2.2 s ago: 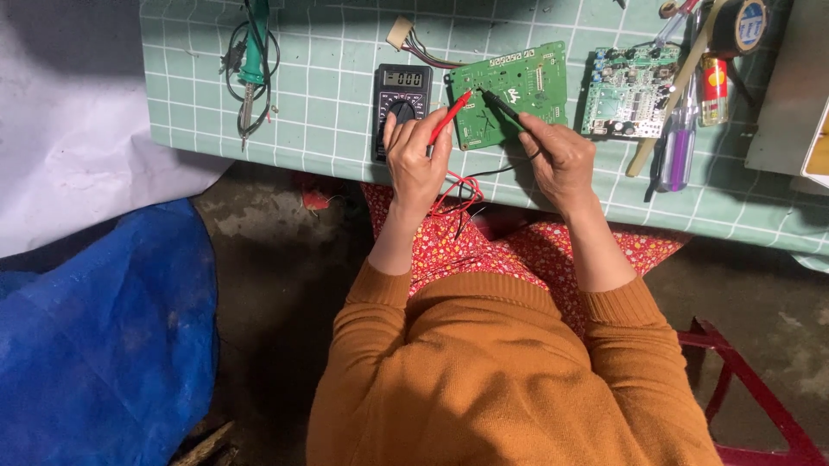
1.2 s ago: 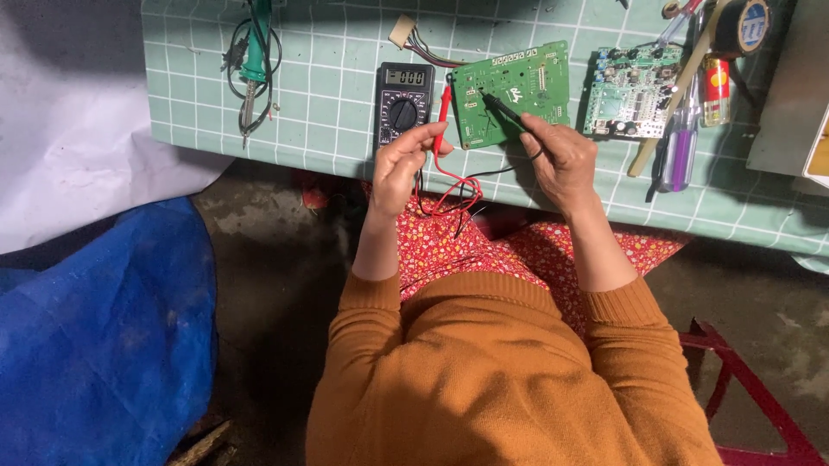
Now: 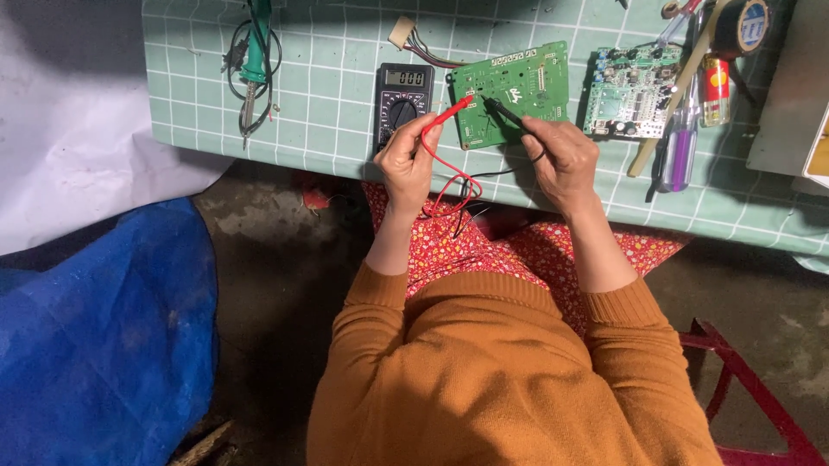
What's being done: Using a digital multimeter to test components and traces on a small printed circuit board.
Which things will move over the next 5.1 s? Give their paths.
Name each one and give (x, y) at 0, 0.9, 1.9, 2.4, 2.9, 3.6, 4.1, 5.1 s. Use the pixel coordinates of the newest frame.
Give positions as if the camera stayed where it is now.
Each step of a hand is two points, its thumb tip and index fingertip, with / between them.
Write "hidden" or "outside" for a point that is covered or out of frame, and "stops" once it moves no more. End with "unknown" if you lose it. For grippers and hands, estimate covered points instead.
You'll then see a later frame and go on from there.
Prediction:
red multimeter probe: (444, 116) (445, 119) (445, 120) (444, 120) (434, 133) stops

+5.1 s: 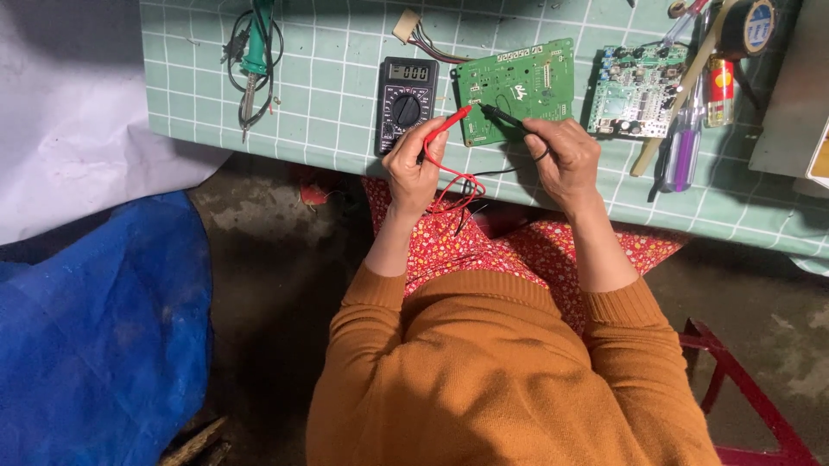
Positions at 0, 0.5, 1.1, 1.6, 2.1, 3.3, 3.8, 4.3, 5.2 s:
red multimeter probe: (443, 126) (443, 125) (446, 132) (454, 141) (454, 140) (469, 103) (476, 100) stops
black multimeter probe: (512, 120) (511, 120) (524, 124) (524, 132) (523, 132) (541, 103) stops
left hand: (442, 133)/(444, 121) (443, 132)/(444, 121) (443, 139)/(442, 129) (452, 144)/(453, 135) (452, 144)/(453, 134) (469, 111)/(471, 97) (476, 110)/(478, 96) stops
right hand: (528, 135)/(524, 122) (528, 134)/(524, 121) (544, 133)/(537, 123) (547, 132)/(541, 131) (545, 132)/(541, 132) (552, 122)/(553, 108) stops

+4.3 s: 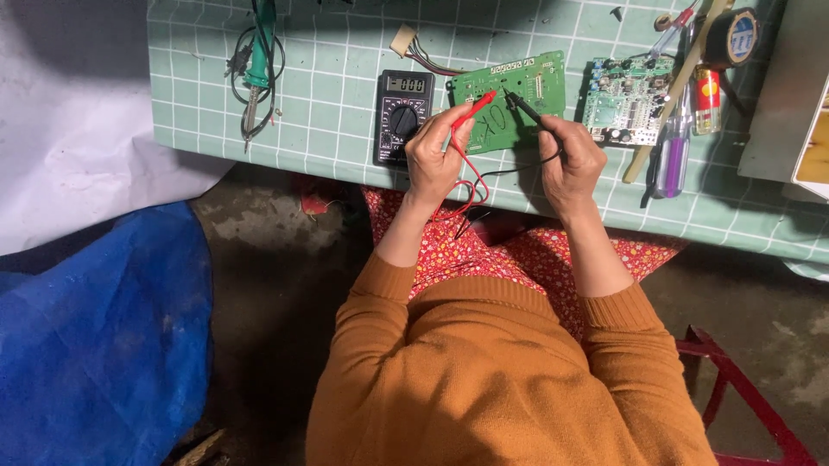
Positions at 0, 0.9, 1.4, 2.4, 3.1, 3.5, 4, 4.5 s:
red multimeter probe: (470, 111) (470, 112) (471, 112) (472, 113) (469, 113) (471, 112) (482, 105) (494, 101)
black multimeter probe: (532, 113) (531, 113) (531, 113) (533, 115) (533, 114) (532, 114) (549, 106) (555, 104)
left hand: (470, 121)/(471, 109) (469, 121)/(472, 109) (470, 121)/(473, 107) (472, 121)/(474, 107) (469, 122)/(471, 108) (471, 121)/(474, 107) (481, 113)/(483, 98) (495, 107)/(497, 92)
right hand: (544, 131)/(544, 118) (543, 130)/(543, 116) (540, 130)/(540, 117) (545, 130)/(543, 117) (543, 130)/(542, 118) (544, 129)/(542, 117) (558, 129)/(559, 116) (562, 125)/(565, 115)

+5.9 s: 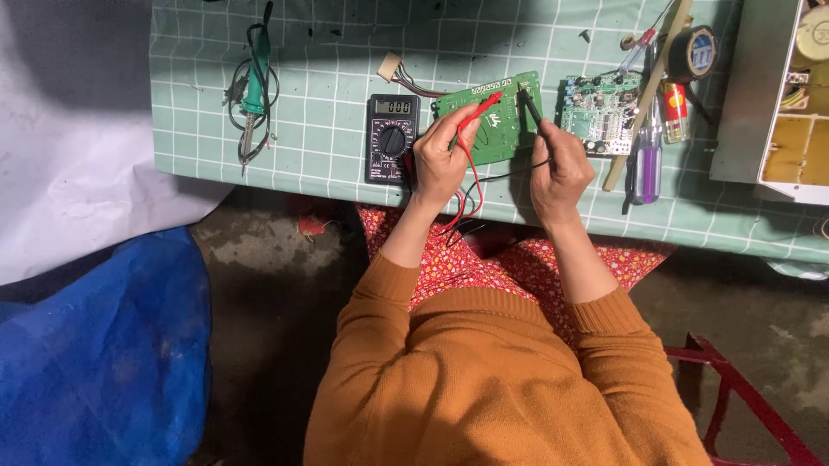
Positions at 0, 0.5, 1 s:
red multimeter probe: (477, 113) (464, 116) (435, 121)
black multimeter probe: (534, 113) (534, 115) (513, 126)
left hand: (475, 120)/(477, 106) (462, 125)/(464, 110) (433, 132)/(430, 116)
right hand: (541, 136)/(544, 123) (540, 136)/(544, 122) (524, 144)/(524, 132)

